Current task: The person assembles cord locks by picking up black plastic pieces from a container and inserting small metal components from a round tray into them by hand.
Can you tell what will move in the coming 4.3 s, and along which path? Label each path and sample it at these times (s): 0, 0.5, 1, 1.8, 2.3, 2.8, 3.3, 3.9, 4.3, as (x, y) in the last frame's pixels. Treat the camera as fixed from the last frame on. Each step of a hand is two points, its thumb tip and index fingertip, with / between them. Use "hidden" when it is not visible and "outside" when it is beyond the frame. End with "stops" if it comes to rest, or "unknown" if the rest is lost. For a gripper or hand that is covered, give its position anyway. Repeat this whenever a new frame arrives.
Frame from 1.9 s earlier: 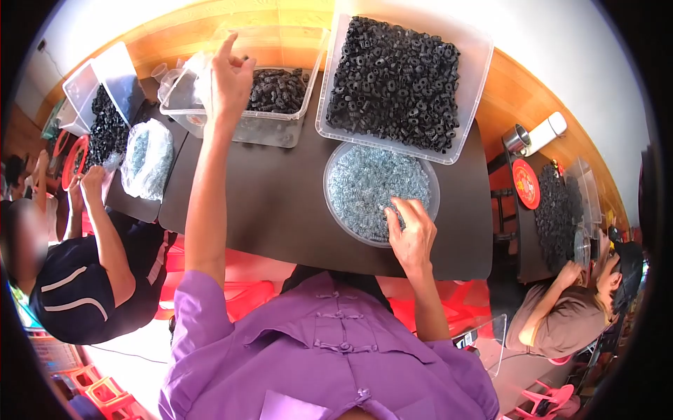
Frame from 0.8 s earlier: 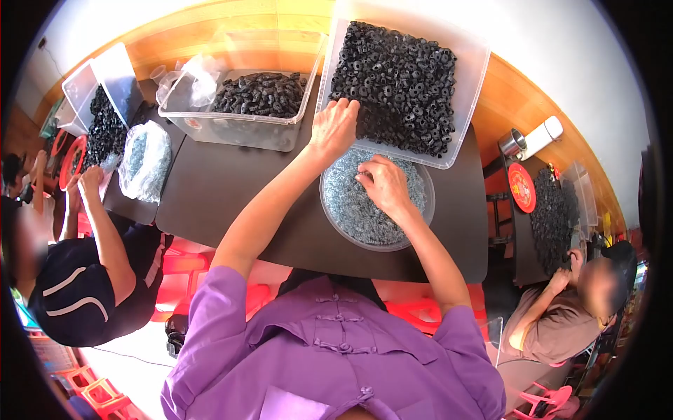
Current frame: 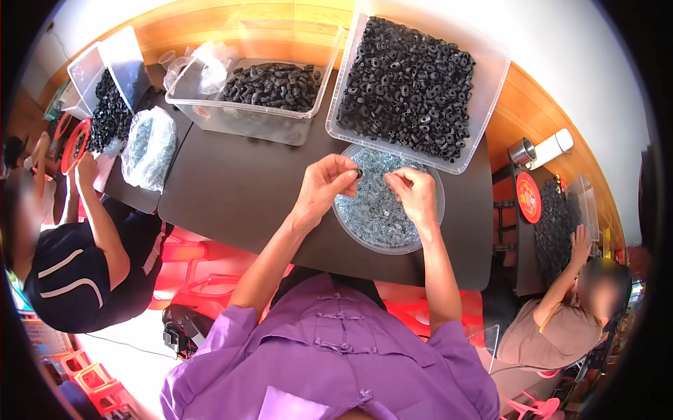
small metal spring: (386, 175) (371, 182) (361, 186) (358, 185) hidden hidden hidden hidden hidden
left hand: (354, 171)/(356, 168) (354, 183)/(358, 177) (353, 188)/(358, 181) stops
right hand: (385, 177)/(386, 181) (376, 180)/(374, 177) (363, 188)/(365, 181) (365, 184)/(364, 179) (363, 186)/(366, 183) (362, 191)/(363, 181) (416, 147)/(418, 143) (403, 137)/(406, 129) (407, 129)/(405, 131)

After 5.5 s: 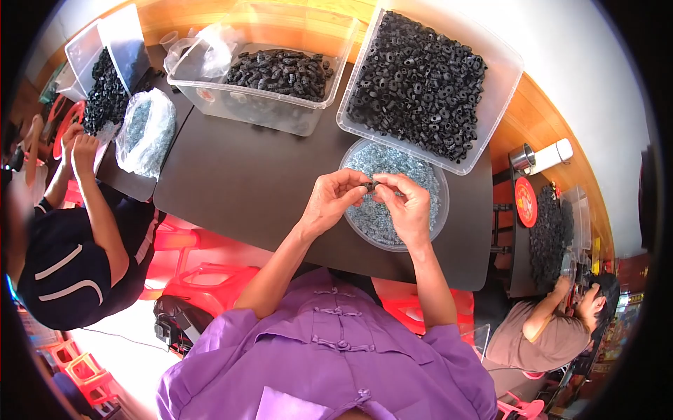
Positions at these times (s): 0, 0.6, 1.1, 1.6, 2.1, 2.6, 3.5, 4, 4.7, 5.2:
left hand: (364, 188)/(369, 181) (365, 192)/(369, 184) (367, 193)/(370, 186) (366, 191)/(370, 181) (366, 189)/(368, 184) (368, 190)/(372, 185) (369, 195)/(369, 194) (292, 65)/(284, 36) (355, 123)/(358, 121) (372, 171)/(383, 169)
right hand: (379, 185)/(376, 177) (377, 188)/(378, 183) (376, 189)/(379, 185) (379, 186)/(381, 185) (368, 200)/(380, 180) (374, 196)/(385, 179) (369, 200)/(380, 184) (404, 210)/(411, 203) (414, 206)/(418, 199) (411, 189)/(409, 186)

